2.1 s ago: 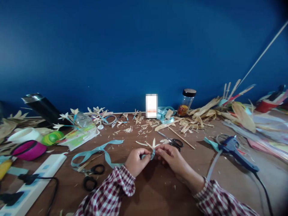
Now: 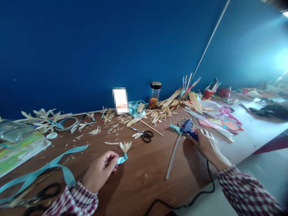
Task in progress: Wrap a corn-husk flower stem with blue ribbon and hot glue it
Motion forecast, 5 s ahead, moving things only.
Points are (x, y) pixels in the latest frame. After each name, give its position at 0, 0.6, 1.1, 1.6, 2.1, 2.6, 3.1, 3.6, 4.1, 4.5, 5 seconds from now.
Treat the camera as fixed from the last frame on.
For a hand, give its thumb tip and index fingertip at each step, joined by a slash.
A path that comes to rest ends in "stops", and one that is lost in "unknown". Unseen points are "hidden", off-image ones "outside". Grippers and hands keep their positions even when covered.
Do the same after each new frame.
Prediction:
light blue ribbon: (68, 176) (64, 177) stops
blue hot glue gun: (189, 129) (187, 132) (147, 152) (144, 153) (142, 155) (142, 153) (143, 150) (142, 156) (142, 161) (142, 157) (143, 156)
left hand: (121, 157)/(120, 159) (117, 162)/(119, 161) (115, 162)/(119, 156) (117, 163)/(119, 159) stops
right hand: (192, 136)/(195, 132) (190, 142)/(187, 139) (151, 158)/(151, 154) unknown

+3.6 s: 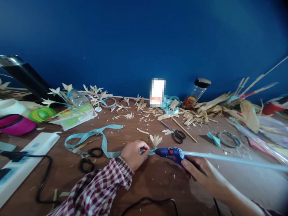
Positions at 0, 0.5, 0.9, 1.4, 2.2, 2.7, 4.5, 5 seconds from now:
blue hot glue gun: (175, 155) (174, 159) (176, 156) (177, 155) (178, 154) (179, 153) (173, 149) (174, 150)
right hand: (181, 160)/(183, 170) (183, 166)/(186, 178) (183, 159)/(180, 172) (182, 159)/(181, 172) unknown

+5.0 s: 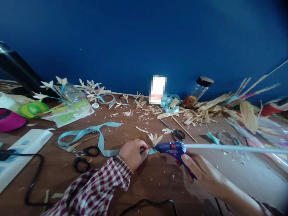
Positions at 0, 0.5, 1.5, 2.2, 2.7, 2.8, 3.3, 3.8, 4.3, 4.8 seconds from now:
corn-husk flower: (155, 140) (155, 141) (154, 140) (154, 140) (155, 140) (154, 140) (154, 139) (159, 135) stops
light blue ribbon: (101, 143) (101, 144) (101, 144) (103, 142) (102, 143) (101, 143) (101, 143) (105, 144) (108, 143) (110, 146)
blue hot glue gun: (174, 150) (175, 151) (180, 155) (236, 141) (234, 143) (236, 146) stops
left hand: (146, 150)/(147, 151) (146, 150)/(148, 151) (146, 149)/(147, 152) (147, 148)/(147, 151) (145, 149)/(147, 151) (145, 149)/(147, 152) (145, 150)/(148, 151) (151, 144)/(151, 144) (152, 147)/(151, 147) (152, 149)/(154, 148)

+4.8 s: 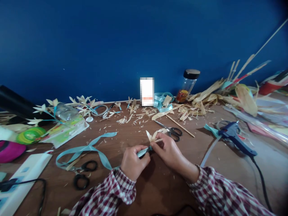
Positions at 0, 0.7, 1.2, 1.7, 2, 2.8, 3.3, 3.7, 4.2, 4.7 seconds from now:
left hand: (148, 153)/(150, 152) (148, 149)/(148, 149) (150, 150)/(149, 151) (152, 152)/(151, 154) (145, 150)/(148, 156) (152, 153)/(149, 153) (148, 149)/(148, 153) (141, 150)/(145, 148) (147, 151)/(146, 152) (146, 153)/(151, 154)
right hand: (152, 143)/(155, 144) (150, 141)/(153, 144) (148, 145)/(146, 148) (151, 144)/(152, 152) (152, 146)/(149, 151) (150, 146)/(149, 152) (151, 145)/(156, 152) (152, 145)/(157, 152) (151, 147)/(156, 153) (150, 145)/(155, 153)

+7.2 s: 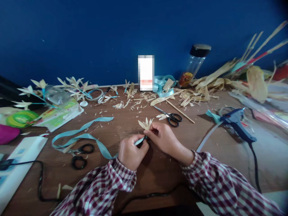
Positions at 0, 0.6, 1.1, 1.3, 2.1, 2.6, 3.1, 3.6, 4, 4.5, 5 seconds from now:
left hand: (145, 140)/(147, 139) (145, 137)/(146, 140) (146, 141)/(145, 146) (148, 142)/(147, 146) (148, 140)/(149, 141) (149, 140)/(149, 143) (148, 140)/(147, 146) (149, 139)/(148, 140) (147, 140)/(147, 140) stops
right hand: (146, 131)/(151, 136) (145, 131)/(151, 136) (146, 132)/(145, 136) (147, 134)/(148, 138) (148, 130)/(150, 136) (146, 132)/(149, 137) stops

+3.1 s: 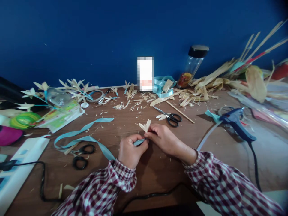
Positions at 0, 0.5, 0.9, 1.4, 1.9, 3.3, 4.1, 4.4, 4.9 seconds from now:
corn-husk flower: (145, 127) (147, 125) (147, 126) (146, 127) (146, 125) (146, 121) (145, 120) stops
light blue ribbon: (104, 150) (104, 150) (104, 150) (103, 149) (103, 149) (99, 144) (98, 145) (96, 143) (100, 147)
left hand: (148, 140)/(147, 146) (149, 139)/(148, 140) (147, 139)/(147, 140) (147, 139)/(147, 140) (146, 138)/(146, 140) (142, 130)/(143, 133) (138, 131)/(139, 125) (141, 134)/(136, 123) (114, 146)/(114, 139)
right hand: (145, 133)/(148, 138) (145, 131)/(149, 136) (146, 136)/(148, 138) (146, 136)/(148, 139) (146, 134)/(148, 138) (147, 131)/(147, 130) (146, 133)/(146, 123) (148, 130)/(148, 122) (151, 128)/(150, 124)

